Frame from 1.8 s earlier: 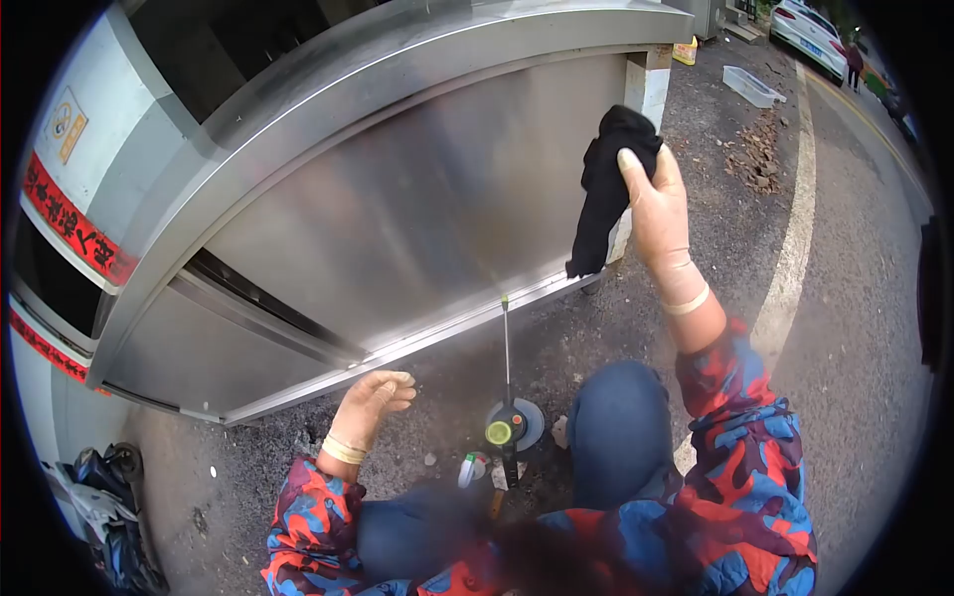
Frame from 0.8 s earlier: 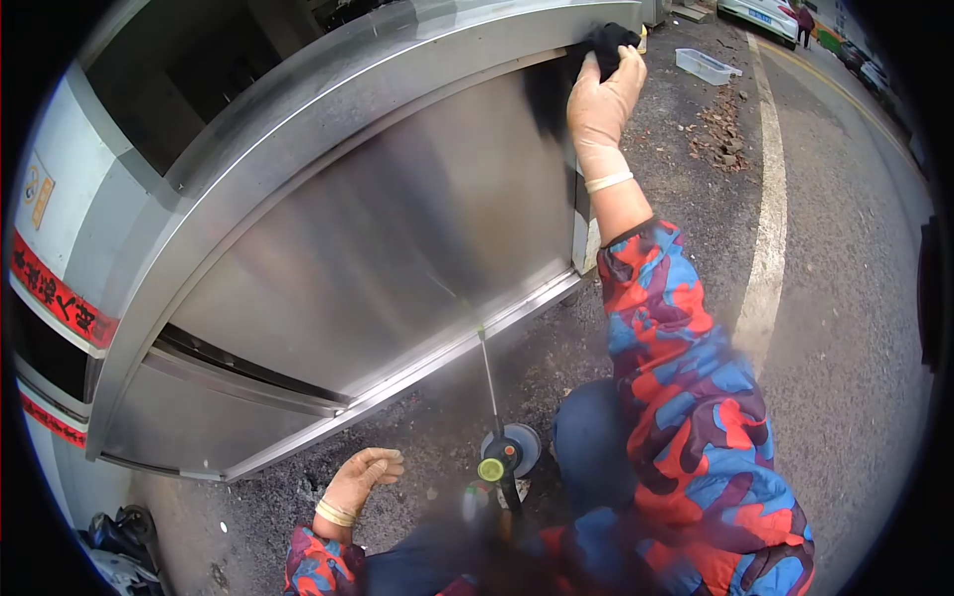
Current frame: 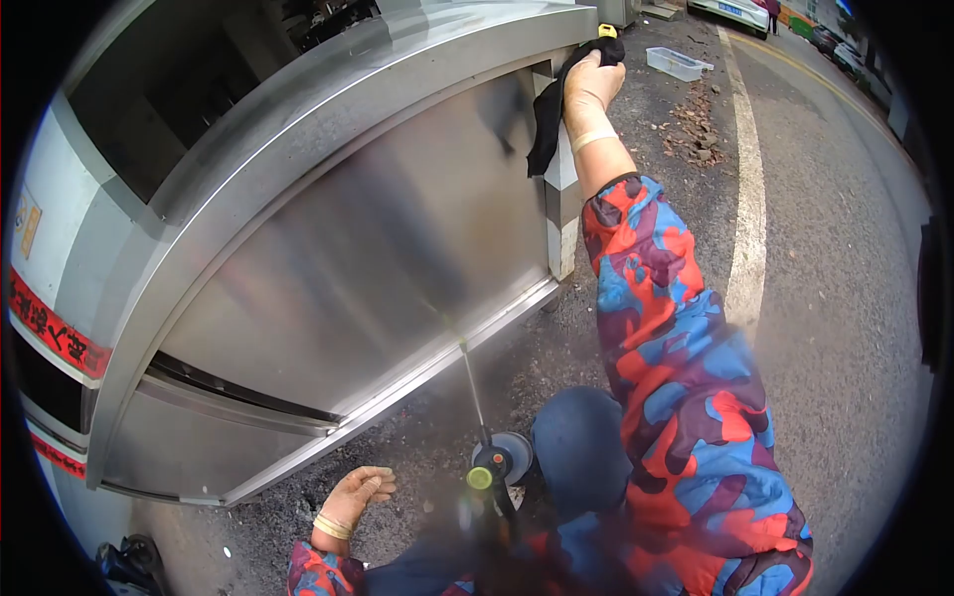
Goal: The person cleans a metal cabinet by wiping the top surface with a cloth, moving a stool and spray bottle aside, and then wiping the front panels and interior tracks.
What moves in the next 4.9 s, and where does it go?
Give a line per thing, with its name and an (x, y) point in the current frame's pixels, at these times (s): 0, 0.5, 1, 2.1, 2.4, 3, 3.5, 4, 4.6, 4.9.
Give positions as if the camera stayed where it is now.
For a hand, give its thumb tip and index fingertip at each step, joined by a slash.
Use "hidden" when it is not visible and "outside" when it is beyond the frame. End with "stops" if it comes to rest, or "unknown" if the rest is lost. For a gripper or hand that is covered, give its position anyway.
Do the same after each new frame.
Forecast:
black cloth: (563, 86) (569, 119) (550, 95) (576, 7) (326, 68) (337, 105) (314, 87) (205, 212) (319, 192) (456, 117)
left hand: (379, 479)/(388, 473) (383, 481)/(392, 474) (385, 478)/(394, 471) (396, 466)/(404, 460) (405, 463)/(411, 456) (403, 467)/(412, 461) (399, 475)/(404, 466) (404, 483)/(411, 468) (407, 473)/(412, 463) (407, 474)/(412, 465)
right hand: (584, 47)/(602, 54) (602, 58)/(608, 67) (578, 42)/(598, 48) outside (318, 105)/(317, 53) (225, 167)/(230, 111) (300, 88)/(304, 35) (162, 274)/(136, 230) (322, 186)/(291, 206) (446, 152)/(422, 132)

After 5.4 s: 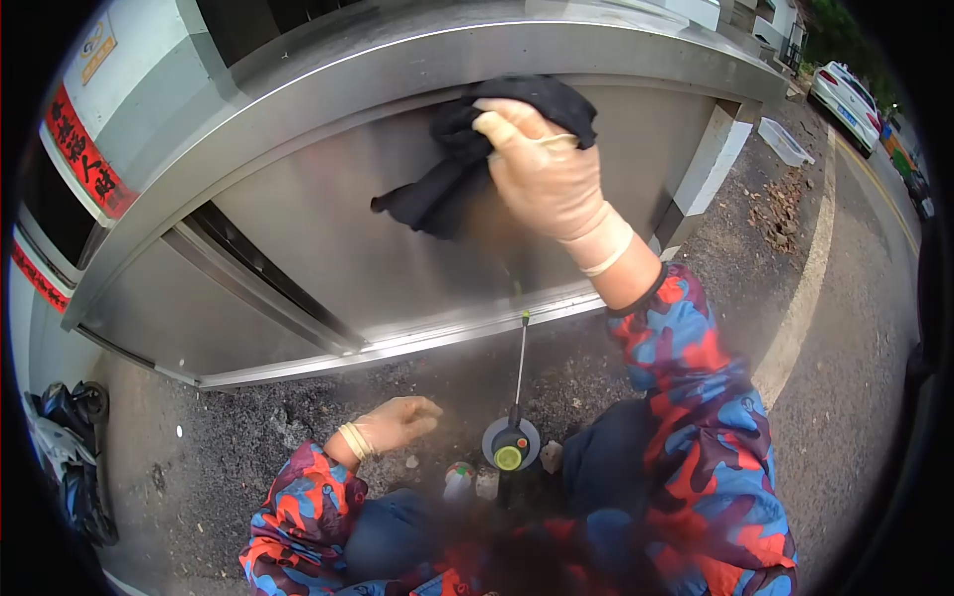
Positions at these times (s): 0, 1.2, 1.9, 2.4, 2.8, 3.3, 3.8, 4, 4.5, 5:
black cloth: (474, 142) (625, 265) (668, 203) (612, 289) (548, 379) (503, 383) (455, 399) (452, 408) stops
pump sprayer with green knob and long wand: (510, 446) (510, 446) (510, 446) (510, 446) (510, 446) (510, 446) (510, 446) (510, 446) (522, 446) (595, 461)
left hand: (433, 425)/(438, 414) (437, 439)/(441, 432) (452, 433)/(454, 428) (456, 435)/(457, 431) (462, 426)/(465, 421) (505, 381)/(509, 375) (460, 398)/(451, 394) (478, 403)/(477, 401) (473, 424)/(483, 424) (582, 436)/(612, 439)
right hand: (498, 140)/(481, 120) (601, 274)/(633, 261) (638, 206)/(661, 191) (604, 302)/(612, 292) (557, 369)/(562, 354) (522, 394)/(511, 379) (579, 424)/(568, 405) (526, 478)/(539, 460) (521, 457)/(510, 460) (610, 516)/(600, 528)

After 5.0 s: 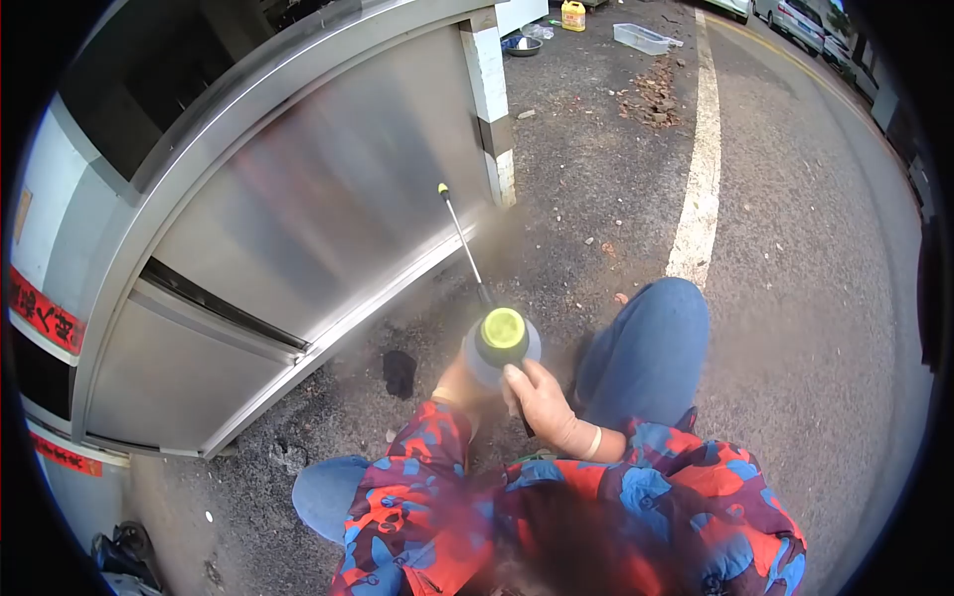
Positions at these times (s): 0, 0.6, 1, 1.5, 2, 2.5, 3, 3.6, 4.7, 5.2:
pump sprayer with green knob and long wand: (501, 344) (555, 257) (558, 249) (561, 270) (553, 314) (543, 344) (536, 348) (519, 345) (496, 325) (491, 296)
left hand: (479, 328)/(507, 321) (501, 257)/(527, 250) (515, 271)/(532, 254) (511, 270)/(540, 267) (513, 314)/(546, 311) (515, 347)/(543, 348) (513, 345)/(539, 343) (453, 367)/(471, 375) (469, 348)/(491, 345) (466, 323)/(481, 319)
right hand: (502, 368)/(508, 388) (581, 295)/(573, 319) (588, 273)/(578, 299) (583, 293)/(579, 316) (569, 328)/(557, 346) (554, 338)/(545, 360) (541, 343)/(535, 364) (518, 342)/(523, 344) (504, 326)/(493, 342) (485, 323)/(480, 334)

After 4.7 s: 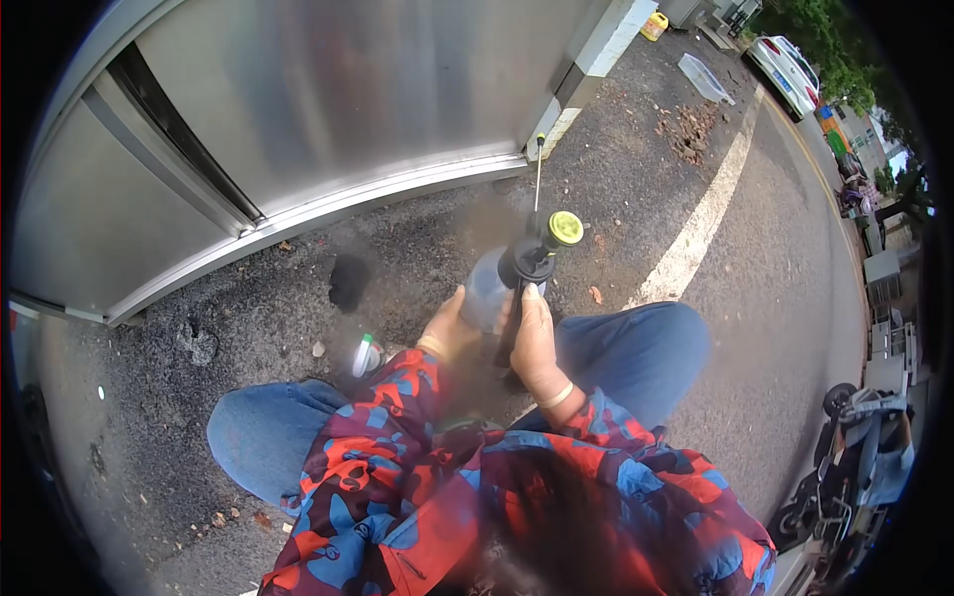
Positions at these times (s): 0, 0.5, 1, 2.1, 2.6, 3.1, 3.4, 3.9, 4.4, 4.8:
pump sprayer with green knob and long wand: (514, 277) (542, 249) (558, 243) (517, 288) (603, 268) (616, 288) (615, 289) (626, 270) stops
small green and white spray bottle: (367, 355) (367, 355) (367, 355) (367, 355) (367, 355) (367, 355) (367, 355) (408, 326) (450, 299) (481, 278)
left hand: (461, 288)/(477, 292) (475, 261)/(486, 262) (471, 251)/(487, 246) (461, 300)/(468, 305) (446, 302)/(455, 306) (401, 255)/(411, 251) (348, 265)/(343, 264) (332, 277)/(327, 273) (306, 239)/(296, 225) (232, 199)/(232, 176)
right hand: (534, 285)/(509, 296) (546, 281)/(525, 288) (562, 283)/(539, 286) (533, 281)/(523, 294) (610, 249)/(610, 257) (623, 278)/(624, 282) (617, 275)/(625, 284) (359, 372)/(351, 366) (430, 289)/(429, 290) (489, 265)/(492, 264)

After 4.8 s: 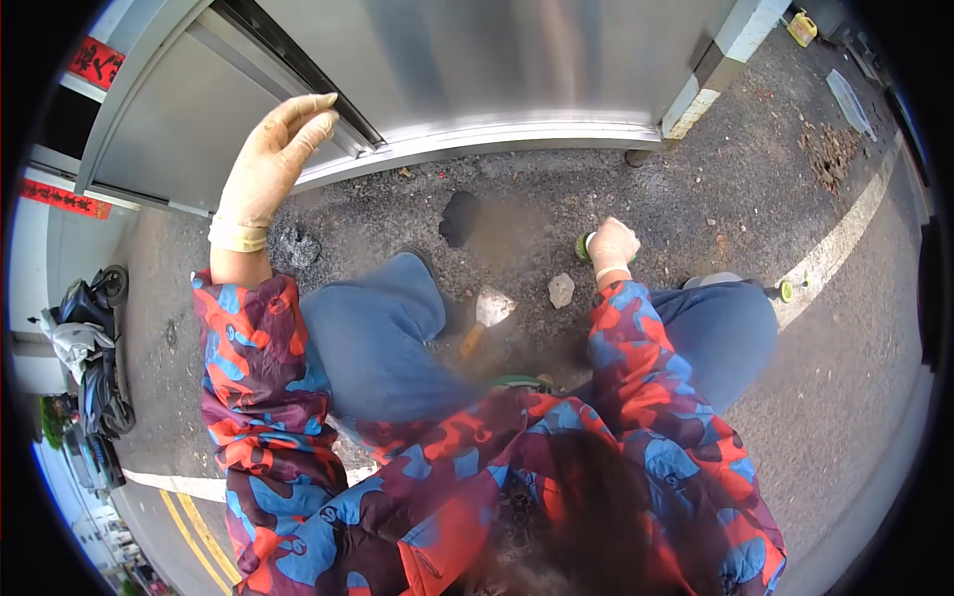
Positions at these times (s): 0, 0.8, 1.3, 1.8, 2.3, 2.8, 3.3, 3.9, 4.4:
black cloth: (461, 219) (452, 218) (469, 72) (476, 109) (406, 29) outside (266, 37) (334, 83) (232, 65)
left hand: (329, 119)/(334, 98) (395, 222)/(399, 219) (396, 224)/(401, 220) (395, 229)/(400, 225) (398, 231)/(403, 227) (401, 233)/(406, 231) (402, 238)/(406, 235) (396, 244)/(401, 239) (390, 240)/(394, 234)
right hand: (601, 234)/(605, 233) (455, 224)/(456, 222) (471, 94)/(470, 80) (486, 109)/(475, 98) (443, 35)/(429, 23) outside (271, 27)/(257, 22) (353, 97)/(333, 91) (226, 55)/(218, 51)

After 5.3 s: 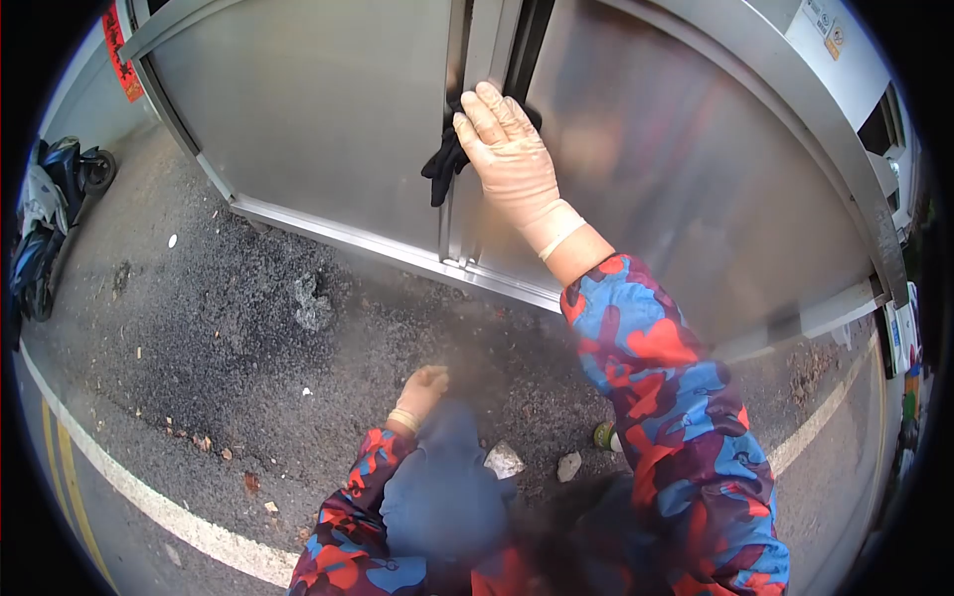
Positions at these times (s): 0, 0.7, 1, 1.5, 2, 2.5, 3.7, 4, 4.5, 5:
black cloth: (455, 146) (490, 283) (492, 272) (564, 310) (635, 325) (682, 348) (696, 356) (690, 353) (701, 345) (683, 335)
stainless steel sliding cabinet door: (678, 179) (678, 179) (678, 179) (678, 179) (678, 179) (678, 179) (678, 179) (678, 179) (678, 179) (727, 223)
left hand: (446, 377)/(447, 370) (436, 385)/(438, 379) (435, 379)/(437, 374) (442, 380)/(444, 376) (449, 369)/(450, 362) (491, 354)/(490, 345) (493, 363)/(492, 356) (498, 365)/(498, 358) (492, 367)/(491, 360) (499, 347)/(499, 336)
right hand: (476, 147)/(462, 122) (496, 292)/(490, 282) (496, 283)/(493, 272) (577, 318)/(572, 304) (642, 332)/(638, 322) (684, 353)/(683, 342) (709, 354)/(710, 348) (694, 355)/(694, 351) (703, 351)/(716, 343) (688, 337)/(696, 328)

